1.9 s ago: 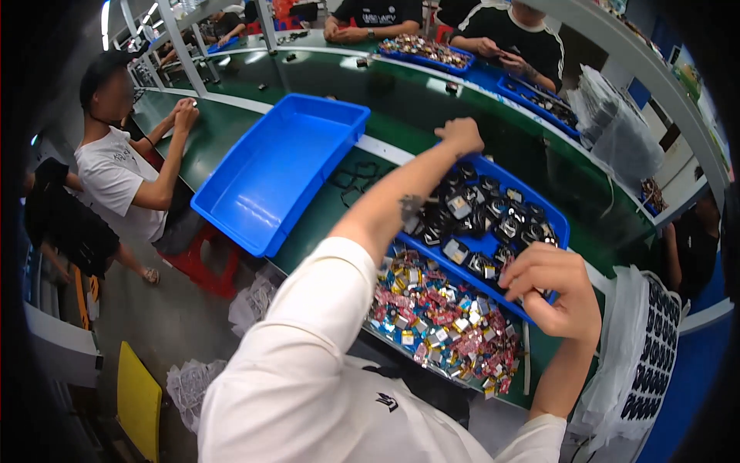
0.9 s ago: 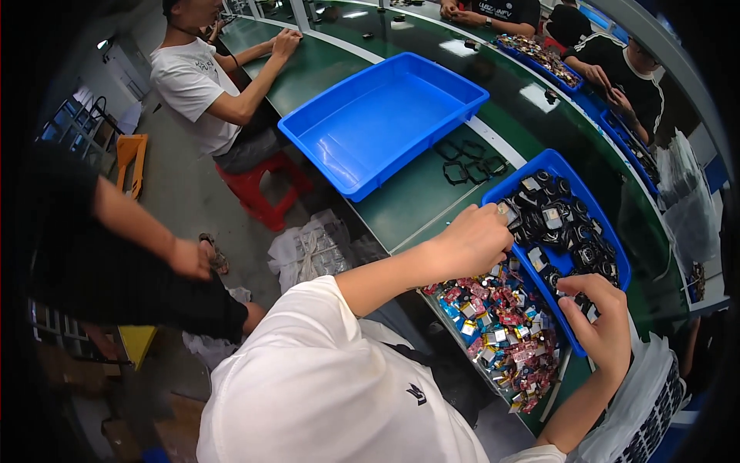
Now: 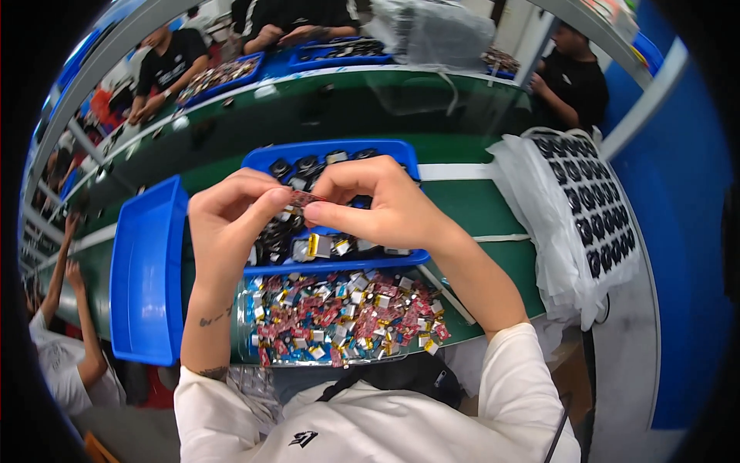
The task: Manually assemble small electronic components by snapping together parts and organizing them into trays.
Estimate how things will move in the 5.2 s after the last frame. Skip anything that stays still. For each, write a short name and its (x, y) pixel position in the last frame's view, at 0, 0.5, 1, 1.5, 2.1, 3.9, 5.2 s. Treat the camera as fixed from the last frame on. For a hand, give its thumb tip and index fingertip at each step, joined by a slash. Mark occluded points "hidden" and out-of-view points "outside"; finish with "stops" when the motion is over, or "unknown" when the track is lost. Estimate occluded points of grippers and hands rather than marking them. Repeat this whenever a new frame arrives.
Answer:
red circuit board with battery: (301, 200) (285, 163) (293, 164) (318, 164) (261, 159) (286, 182) (303, 181)
left hand: (284, 195)/(284, 195) (262, 161)/(261, 160) (289, 171)/(291, 166) (304, 173)/(303, 173) (260, 164)/(260, 165) (280, 188)/(274, 190) (323, 178)/(320, 180)
right hand: (312, 217)/(316, 214) (327, 179)/(318, 172) (325, 174)/(322, 163) (334, 170)/(330, 150) (475, 72)/(464, 54) (589, 104)/(584, 95) (344, 180)/(334, 159)

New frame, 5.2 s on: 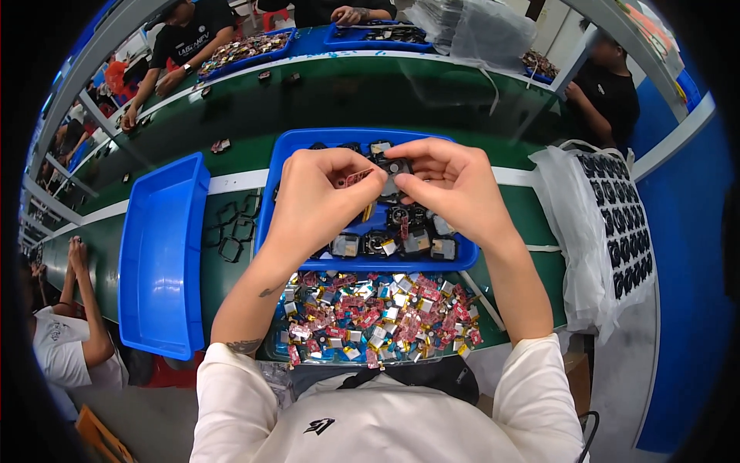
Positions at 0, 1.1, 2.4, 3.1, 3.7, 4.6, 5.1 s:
red circuit board with battery: (354, 178) (400, 170) hidden hidden hidden hidden hidden
black plastic camera housing: (394, 174) (421, 168) hidden hidden hidden hidden (244, 157)
red circuit board with battery: hidden hidden hidden hidden hidden (415, 190) (400, 197)
left hand: (377, 178)/(371, 179) (389, 178)/(391, 174) (333, 127)/(312, 119) (296, 280)/(283, 280) (298, 281)/(288, 285) (398, 201)/(395, 195) (387, 202)/(392, 192)
right hand: (400, 183)/(389, 158) (409, 164)/(414, 154) (462, 132)/(460, 112) (434, 174)/(422, 170) (392, 231)/(384, 220) (430, 178)/(418, 159) (416, 158)/(409, 151)

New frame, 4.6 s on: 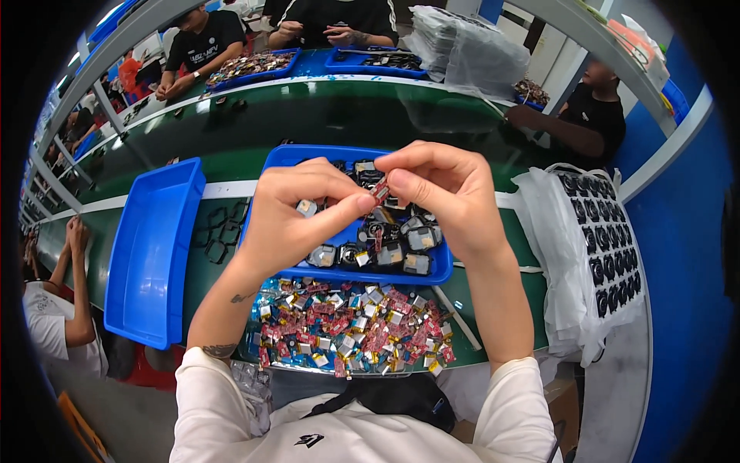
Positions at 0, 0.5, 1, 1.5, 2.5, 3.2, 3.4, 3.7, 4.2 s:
red circuit board with battery: (380, 191) (369, 199) (345, 194) (327, 189) (302, 168) (315, 180) (318, 180) (324, 184) (373, 170)
black plastic camera housing: hidden hidden hidden hidden hidden (361, 177) (362, 176) (365, 176) (384, 174)
left hand: (365, 202)/(364, 196) (357, 204)/(360, 193) (350, 195)/(350, 184) (357, 194)/(356, 187) (333, 169)/(337, 171) (348, 176)/(347, 176) (347, 172)/(349, 172) (352, 178)/(353, 174) (359, 185)/(359, 184)
right hand: (393, 179)/(383, 162) (385, 164)/(381, 159) (389, 178)/(392, 174) (380, 195)/(385, 190) (388, 212)/(376, 197) (362, 182)/(356, 157) (360, 183)/(355, 158) (365, 180)/(360, 164) (389, 162)/(392, 151)

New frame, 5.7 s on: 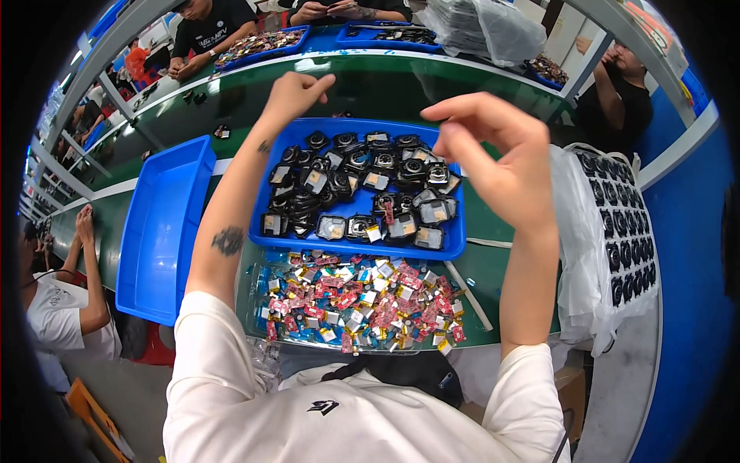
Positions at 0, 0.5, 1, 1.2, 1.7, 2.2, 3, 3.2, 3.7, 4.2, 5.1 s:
red circuit board with battery: hidden hidden hidden hidden hidden hidden (350, 153) (355, 157) (336, 163) (323, 158) (291, 134)

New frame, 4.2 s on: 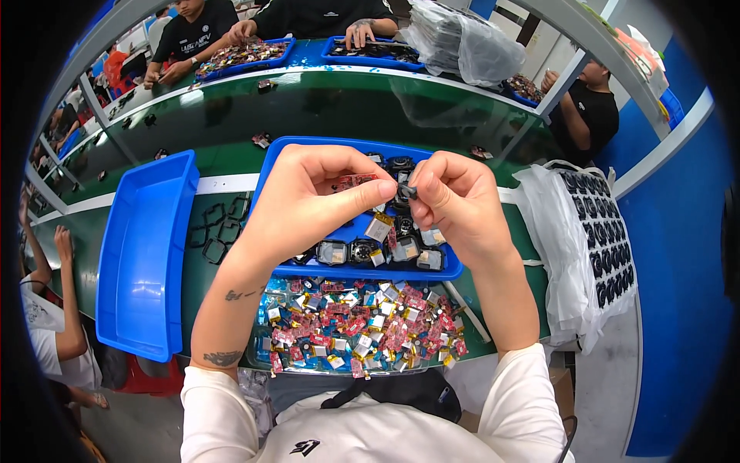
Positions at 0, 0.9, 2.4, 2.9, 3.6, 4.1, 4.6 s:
red circuit board with battery: (353, 183) (322, 154) (343, 177) (344, 180) (379, 167) (399, 170) (383, 211)
black plastic camera housing: hidden hidden (386, 182) (381, 184) (397, 177) (409, 174) (395, 204)
left hand: (386, 188)/(384, 187) (360, 161)/(355, 162) (374, 176)/(364, 182) (372, 173)/(363, 181) (375, 175)/(366, 173) (390, 176)/(375, 177) (392, 172)/(383, 160)
right hand: (423, 177)/(418, 190) (381, 210)/(383, 197) (380, 188)/(371, 160) (388, 179)/(374, 156) (408, 162)/(394, 145) (410, 171)/(408, 150) (394, 200)/(388, 180)

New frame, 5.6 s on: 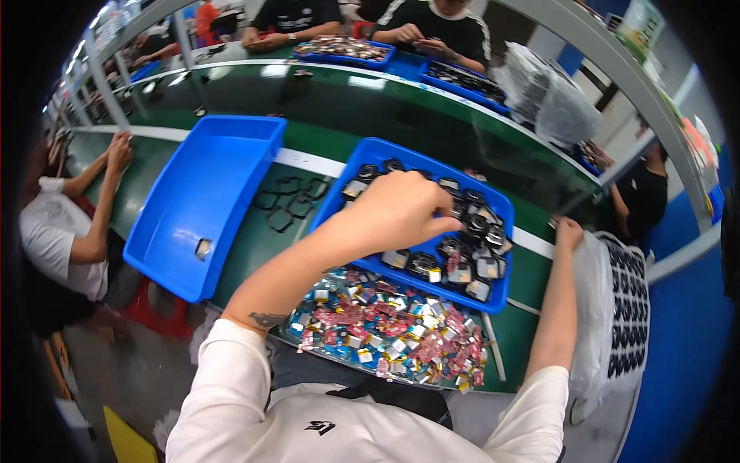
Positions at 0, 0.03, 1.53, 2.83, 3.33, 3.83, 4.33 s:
red circuit board with battery: hidden hidden hidden (460, 269) (438, 286) (420, 283) (426, 286)
left hand: (454, 225)/(437, 217) (453, 223)/(438, 215) (416, 257)/(441, 225) (438, 287)/(457, 281) (431, 288)/(436, 281) (427, 289)/(434, 282) (442, 299)/(441, 295)
right hand: (561, 218)/(563, 218) (564, 219)/(564, 220) (542, 198)/(546, 197) (466, 283)/(471, 266) (448, 294)/(456, 282) (457, 289)/(458, 286) (461, 298)/(457, 302)

